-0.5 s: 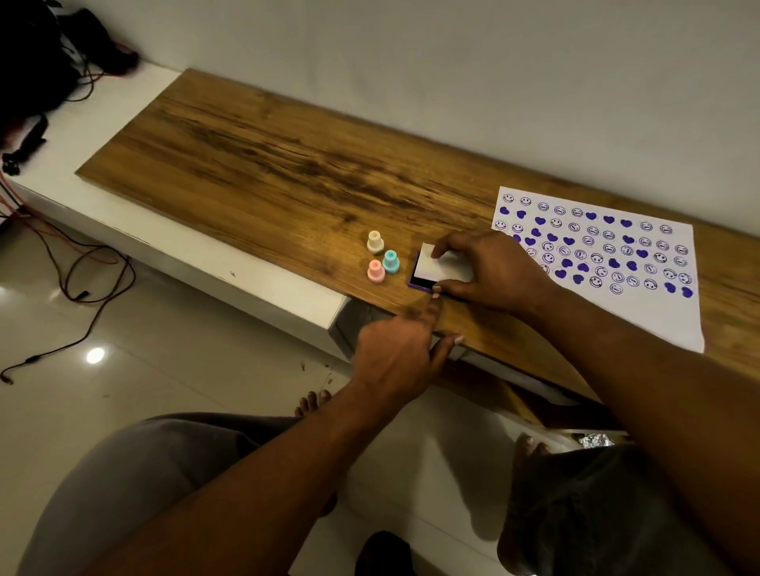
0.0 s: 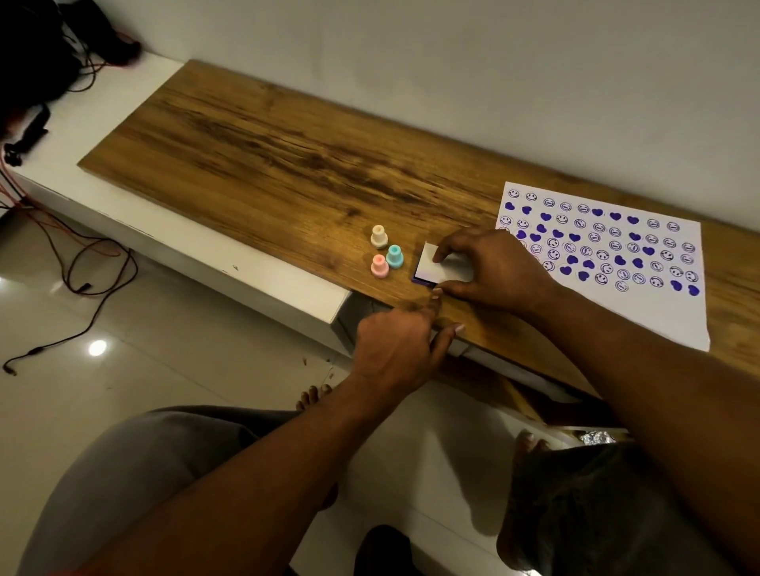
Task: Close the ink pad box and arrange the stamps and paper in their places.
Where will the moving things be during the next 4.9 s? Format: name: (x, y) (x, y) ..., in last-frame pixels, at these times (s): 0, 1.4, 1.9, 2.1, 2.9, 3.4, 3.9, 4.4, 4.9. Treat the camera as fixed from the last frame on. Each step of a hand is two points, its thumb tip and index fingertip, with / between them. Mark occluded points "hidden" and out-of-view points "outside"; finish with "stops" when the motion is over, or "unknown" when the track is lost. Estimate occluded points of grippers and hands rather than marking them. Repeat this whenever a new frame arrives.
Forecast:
ink pad box with white lid: (443, 268) (445, 260) (443, 251) (439, 240) (459, 183) stops
cream stamp: (379, 236) (379, 236) (379, 236) (379, 236) (379, 236) (379, 236) (382, 219) (433, 152) (435, 154)
left hand: (458, 322)/(434, 301) (464, 317)/(436, 309) (457, 275)/(431, 258) (419, 214)/(396, 198) (385, 227)/(367, 197) (376, 238)/(366, 208) (361, 238)/(353, 219) (364, 231)/(357, 215) (367, 230)/(360, 212)
right hand: (437, 287)/(437, 257) (443, 279)/(424, 237) (426, 262)/(459, 231) (425, 262)/(444, 229) (451, 212)/(456, 182) (423, 186)/(426, 176) (377, 223)/(369, 211) (432, 158)/(439, 131) (430, 147)/(443, 115)

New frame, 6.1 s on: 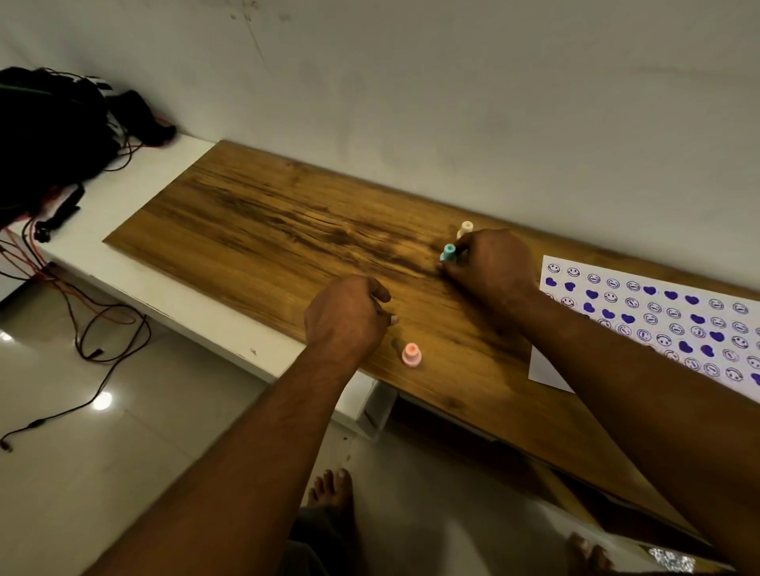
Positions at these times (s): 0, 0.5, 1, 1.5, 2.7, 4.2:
pink stamp: (411, 355) (411, 355) (411, 355) (412, 321) (449, 267) (449, 267)
paper stamped with smileys and hearts: (653, 336) (653, 336) (653, 336) (653, 336) (653, 336) (644, 349)
left hand: (398, 313)/(384, 295) (396, 313)/(383, 294) (397, 311)/(385, 294) (390, 304)/(381, 289) (426, 302)/(414, 284) (588, 376)/(547, 324)
right hand: (438, 259)/(457, 255) (448, 249)/(470, 247) (435, 268)/(448, 255) (407, 322)/(403, 310) (491, 249)/(513, 242) outside

